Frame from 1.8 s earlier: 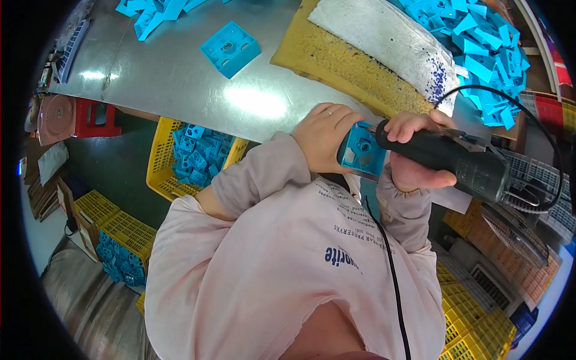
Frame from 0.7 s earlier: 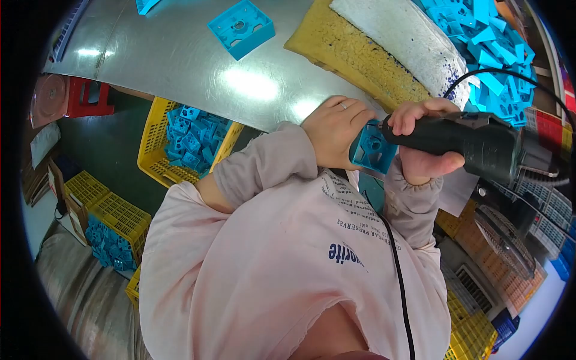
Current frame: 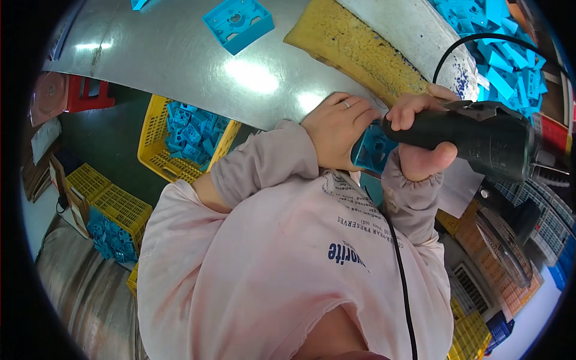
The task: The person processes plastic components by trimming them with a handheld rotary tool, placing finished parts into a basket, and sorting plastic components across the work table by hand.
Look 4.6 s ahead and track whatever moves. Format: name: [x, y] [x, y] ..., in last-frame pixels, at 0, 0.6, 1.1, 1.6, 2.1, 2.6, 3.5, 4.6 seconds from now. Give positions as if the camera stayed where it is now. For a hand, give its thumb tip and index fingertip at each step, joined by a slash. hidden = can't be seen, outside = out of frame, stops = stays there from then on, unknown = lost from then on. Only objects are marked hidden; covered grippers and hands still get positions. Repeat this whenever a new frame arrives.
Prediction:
black handheld rotary tool: [464, 137] [474, 179] [477, 161] [465, 104] [455, 86] [371, 32] [486, 171] [477, 186]
right hand: [448, 157]/[427, 80] [477, 206]/[474, 124] [475, 183]/[458, 101] [447, 114]/[434, 72] [437, 95]/[424, 64] [354, 47]/[350, 57] [482, 195]/[469, 118] [467, 208]/[466, 137]

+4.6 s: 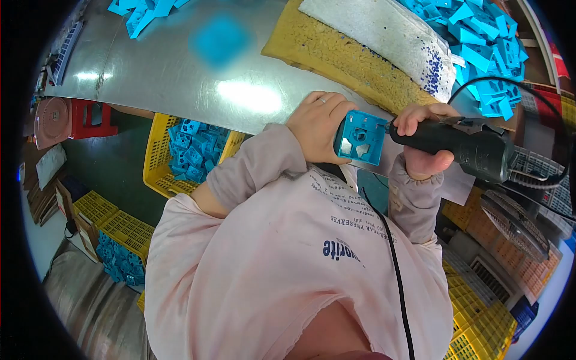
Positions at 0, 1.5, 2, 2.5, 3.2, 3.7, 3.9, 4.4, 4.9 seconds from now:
black handheld rotary tool: [455, 145] [454, 133] [456, 135] [443, 107] [441, 104] [484, 153] [481, 132] [474, 121] [473, 123]
blue square plastic housing: [362, 138] [362, 137] [361, 137] [360, 136] [360, 135] [370, 141] [386, 140] [331, 44] [319, 43]
left hand: [348, 154]/[356, 111] [349, 155]/[358, 112] [349, 154]/[357, 110] [351, 151]/[356, 110] [351, 150]/[356, 108] [336, 157]/[349, 151] [352, 155]/[361, 150] [251, 33]/[264, 34] [229, 33]/[237, 31]
right hand: [448, 166]/[434, 102] [453, 148]/[432, 86] [460, 153]/[437, 88] [431, 124]/[410, 74] [425, 121]/[398, 78] [486, 145]/[489, 116] [469, 114]/[477, 106] [470, 108]/[469, 95] [476, 117]/[471, 99]

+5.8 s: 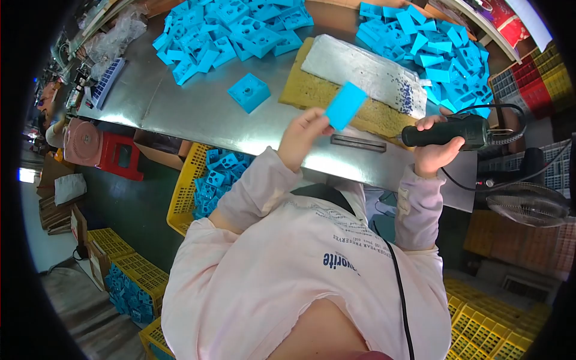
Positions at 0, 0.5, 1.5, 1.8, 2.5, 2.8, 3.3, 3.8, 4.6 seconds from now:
black handheld rotary tool: [448, 132] [433, 136] [392, 117] [383, 107] [370, 92] [376, 97] [426, 106] [422, 98] [410, 87]
blue square plastic housing: [345, 105] [355, 151] [351, 151] [350, 151] [346, 148] [348, 150] [233, 88] [247, 85] [238, 89]
blue square plastic housing: [248, 93] [248, 93] [248, 93] [248, 93] [248, 93] [248, 93] [248, 93] [259, 100] [251, 98]
left hand: [325, 118]/[333, 121] [339, 172]/[341, 167] [345, 169]/[342, 129] [345, 168]/[341, 129] [348, 164]/[340, 127] [345, 169]/[341, 129] [246, 100]/[211, 86] [255, 100]/[233, 84] [252, 106]/[225, 87]
right hand: [465, 143]/[444, 108] [456, 159]/[422, 106] [417, 137]/[377, 95] [406, 118]/[364, 92] [377, 102]/[347, 89] [394, 108]/[358, 84] [435, 102]/[420, 101] [421, 95]/[413, 89] [412, 78]/[401, 75]

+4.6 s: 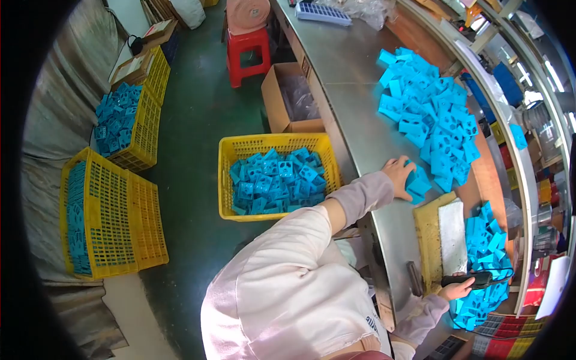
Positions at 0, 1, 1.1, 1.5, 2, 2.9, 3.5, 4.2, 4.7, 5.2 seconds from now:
black handheld rotary tool: [468, 281] [464, 289] [463, 289] [465, 287] [464, 286] [462, 292] [463, 292] [458, 295] [454, 307] [454, 307]
blue square plastic housing: [418, 180] [268, 189] [267, 188] hidden hidden hidden hidden hidden hidden hidden
blue square plastic housing: [415, 194] [277, 185] [276, 184] hidden hidden hidden hidden hidden hidden hidden
left hand: [410, 198]/[414, 169] [279, 198]/[263, 181] [278, 196]/[262, 180] [286, 204]/[272, 187] [292, 214]/[282, 200] [270, 123]/[261, 118] unknown
right hand: [475, 278]/[471, 271] [472, 293]/[471, 279] [473, 291]/[469, 280] [476, 287]/[470, 281] [476, 286]/[471, 279] [473, 297]/[469, 284] [464, 288]/[461, 285] [451, 285]/[462, 284] [452, 293]/[462, 289] [452, 292]/[462, 289]

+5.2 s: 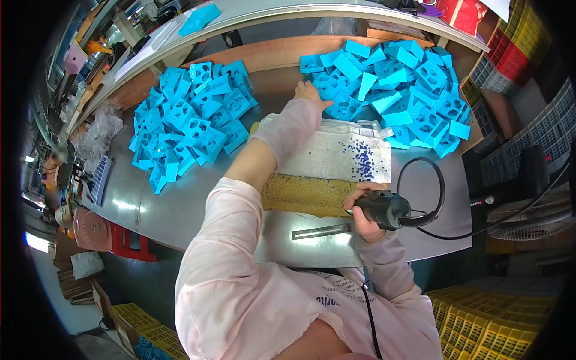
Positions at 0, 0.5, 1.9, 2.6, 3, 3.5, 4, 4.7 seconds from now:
black handheld rotary tool: [382, 209] [387, 204] [380, 225] [367, 245] [339, 247] [322, 239] [312, 237] [297, 213]
blue square plastic housing: [326, 88] [325, 100] [292, 204] [316, 249] [317, 246] [312, 248] stops
left hand: [330, 105]/[308, 82] [315, 123]/[307, 83] [273, 202]/[265, 206] [301, 246]/[292, 253] [302, 243]/[294, 249] [309, 261]/[298, 229] [307, 259]/[297, 229] [307, 257]/[298, 227]
right hand: [350, 209]/[359, 186] [357, 202]/[366, 182] [363, 224]/[364, 196] [364, 263]/[358, 204] [340, 269]/[324, 210] [318, 261]/[310, 206] [325, 264]/[298, 211] [297, 231]/[286, 196]

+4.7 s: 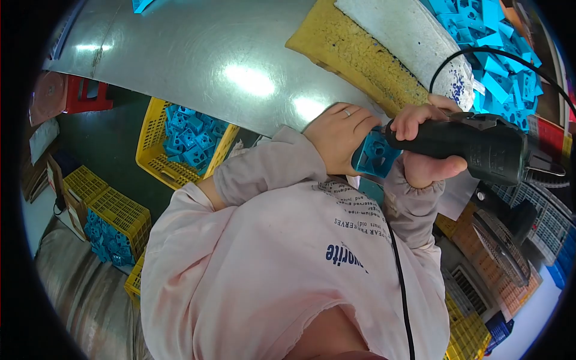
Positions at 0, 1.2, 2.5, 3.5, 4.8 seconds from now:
black handheld rotary tool: [463, 146] [471, 189] [471, 156] [478, 188] [477, 157]
right hand: [466, 179]/[429, 94] [473, 223]/[478, 144] [473, 186]/[451, 99] [484, 217]/[485, 144] [478, 184]/[455, 108]

